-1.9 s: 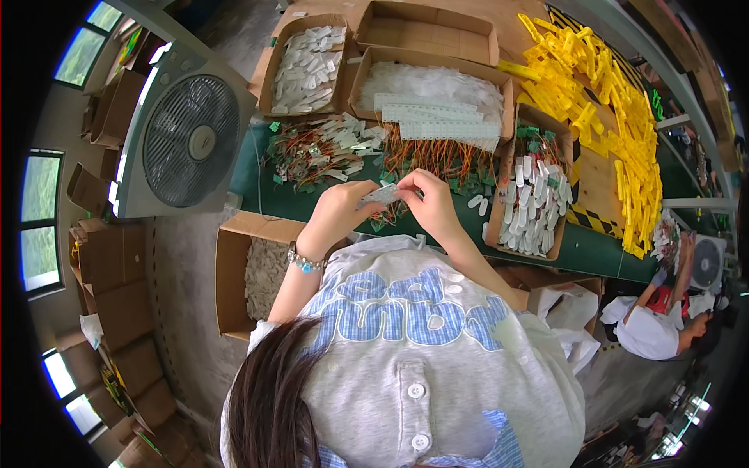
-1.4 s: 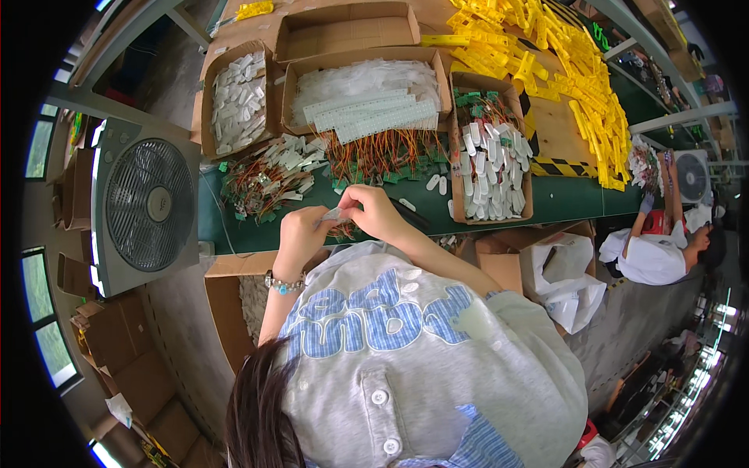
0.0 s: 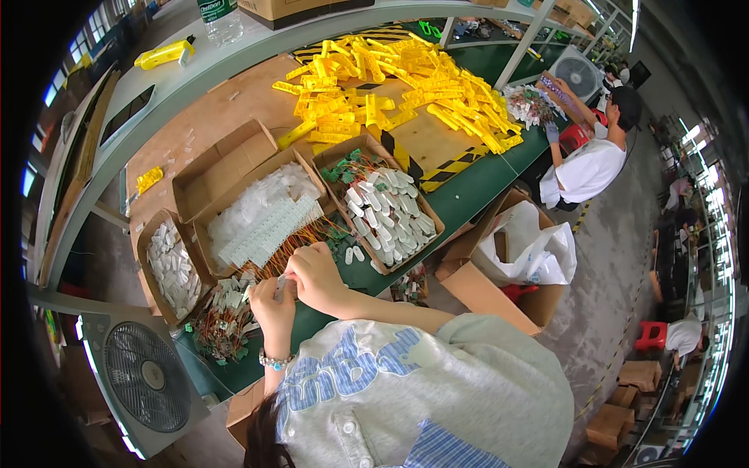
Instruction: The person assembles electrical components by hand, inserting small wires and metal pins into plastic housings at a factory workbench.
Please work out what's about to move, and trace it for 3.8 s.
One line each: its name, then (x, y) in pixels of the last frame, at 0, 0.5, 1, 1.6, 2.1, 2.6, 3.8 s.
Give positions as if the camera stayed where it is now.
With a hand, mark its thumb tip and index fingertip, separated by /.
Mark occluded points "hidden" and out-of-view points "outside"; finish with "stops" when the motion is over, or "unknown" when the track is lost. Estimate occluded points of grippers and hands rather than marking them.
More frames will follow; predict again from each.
short white LED board section with wires: (281, 284) (280, 292) (237, 346) (229, 398) (251, 345) (275, 308) (272, 312)
small white LED board with orange wires: hidden hidden (304, 235) (239, 293) hidden hidden hidden
left hand: (289, 284)/(280, 289) (282, 296)/(274, 295) (237, 340)/(237, 348) (231, 398)/(225, 396) (256, 345)/(248, 347) (276, 314)/(269, 310) (270, 313)/(267, 310)
right hand: (291, 274)/(294, 274) (282, 289)/(284, 284) (301, 238)/(303, 235) (241, 290)/(240, 286) (256, 341)/(255, 336) (282, 303)/(283, 297) (276, 309)/(274, 303)

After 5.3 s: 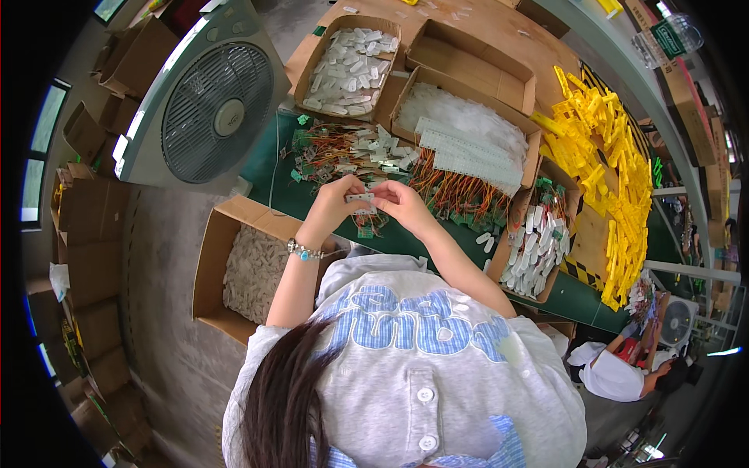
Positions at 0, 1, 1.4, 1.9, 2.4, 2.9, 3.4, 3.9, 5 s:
short white LED board section with wires: (360, 198) (425, 207) (490, 239) (531, 296) (514, 275) (352, 239) (242, 265) (364, 205) (420, 198)
small white LED board with orange wires: hidden hidden hidden hidden hidden (474, 207) (374, 160) hidden hidden
left hand: (364, 205)/(358, 192) (427, 211)/(425, 205) (486, 242)/(490, 238) (530, 294)/(532, 292) (510, 277)/(515, 273) (353, 238)/(350, 234) (243, 261)/(238, 258) (362, 207)/(353, 194) (423, 190)/(417, 193)
right hand: (375, 200)/(373, 190) (436, 211)/(441, 211) (493, 251)/(499, 252) (529, 304)/(535, 306) (515, 281)/(518, 280) (469, 205)/(474, 202) (379, 156)/(377, 153) (368, 203)/(366, 199) (423, 191)/(425, 193)

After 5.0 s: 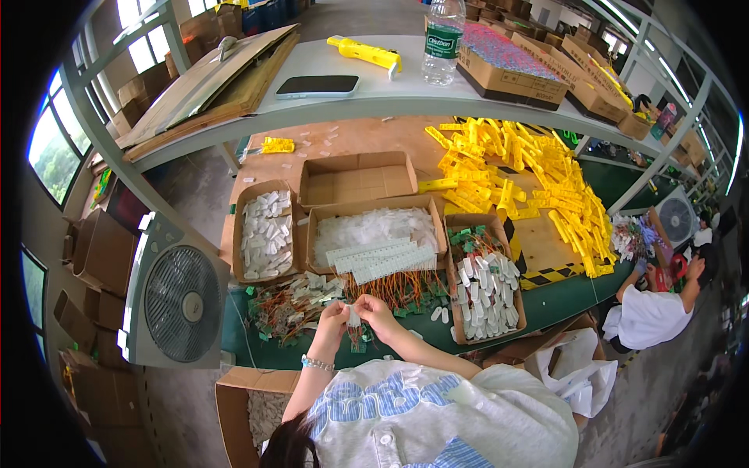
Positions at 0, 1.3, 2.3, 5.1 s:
short white LED board section with wires: (352, 315) (338, 297) (220, 379) hidden
small white LED board with orange wires: hidden (362, 307) (311, 290) hidden
left hand: (350, 307)/(347, 312) (337, 296)/(336, 300) (214, 377)/(217, 377) unknown
right hand: (352, 308)/(354, 309) (359, 300)/(361, 300) (317, 291)/(319, 285) unknown

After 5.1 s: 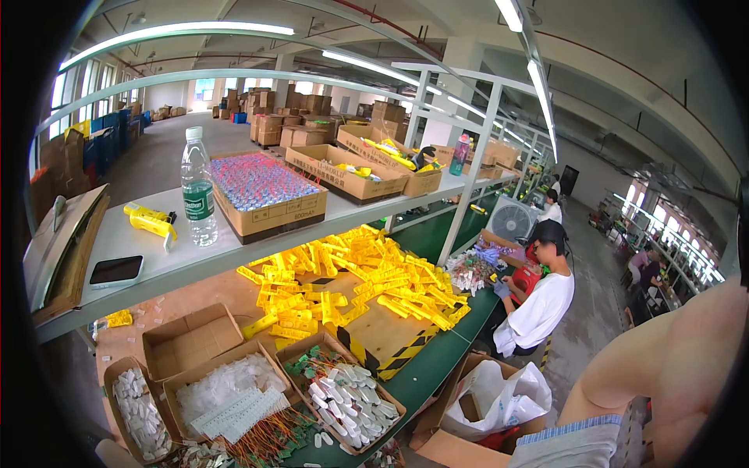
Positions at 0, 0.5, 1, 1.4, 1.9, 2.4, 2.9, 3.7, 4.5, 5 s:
long white LED board strip with orange wires: (255, 415) (255, 415) (255, 415) (255, 415) (255, 415) (255, 415) (245, 420) (281, 447) (312, 436) (327, 443)
long white LED board strip with orange wires: (234, 412) (234, 412) (234, 412) (234, 412) (234, 412) (234, 412) (234, 412) (271, 419) (261, 434) (262, 462)

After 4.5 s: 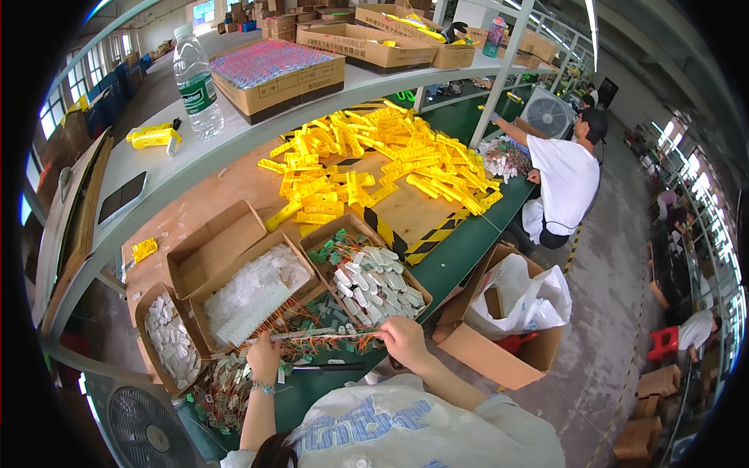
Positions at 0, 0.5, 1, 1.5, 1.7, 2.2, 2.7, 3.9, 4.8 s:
long white LED board strip with orange wires: (334, 335) (364, 332) (360, 328) (363, 345) (366, 360) (324, 367) (315, 364) (298, 363) (285, 370)
long white LED board strip with orange wires: (287, 336) (288, 367) (289, 375) (235, 377) (228, 362) (258, 314) stops
left hand: (276, 340)/(270, 341) (277, 368)/(269, 370) (281, 377)/(275, 378) (231, 374)/(224, 369) (233, 362)/(225, 353) (315, 364)/(314, 356) (323, 375)/(317, 360) (292, 381)/(290, 375) (296, 382)/(290, 375)
right hand: (378, 331)/(386, 331) (387, 328)/(392, 325) (382, 321)/(388, 318) (376, 321)/(380, 318) (366, 332)/(367, 329) (328, 358)/(325, 354) (333, 353)/(329, 352) (322, 350)/(323, 337) (321, 349)/(334, 345)

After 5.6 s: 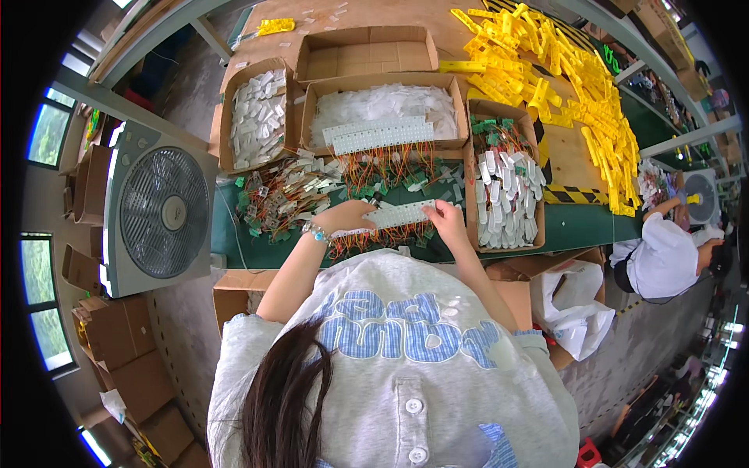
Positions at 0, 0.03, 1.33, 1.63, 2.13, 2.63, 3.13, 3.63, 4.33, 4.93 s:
long white LED board strip with orange wires: (398, 215) (398, 216) (379, 214) (369, 217) (365, 215) (379, 215) (357, 225) (353, 230) stops
small white LED board with orange wires: hidden hidden hidden hidden hidden hidden (469, 171) (314, 154) hidden hidden
left hand: (375, 228)/(374, 214) (374, 229)/(374, 215) (404, 223)/(400, 214) (403, 214)/(395, 209) (400, 213)/(393, 204) (410, 224)/(410, 216) (401, 228)/(399, 225) (398, 232)/(395, 226) (395, 222)/(387, 212) (391, 216)/(381, 203)
right hand: (422, 208)/(439, 218) (422, 209)/(439, 218) (414, 218)/(417, 214) (421, 208)/(423, 210) (414, 206)/(415, 205) (435, 225)/(435, 220) (462, 179)/(462, 176) (326, 150)/(327, 141) (403, 217)/(405, 212) (399, 210)/(401, 207)

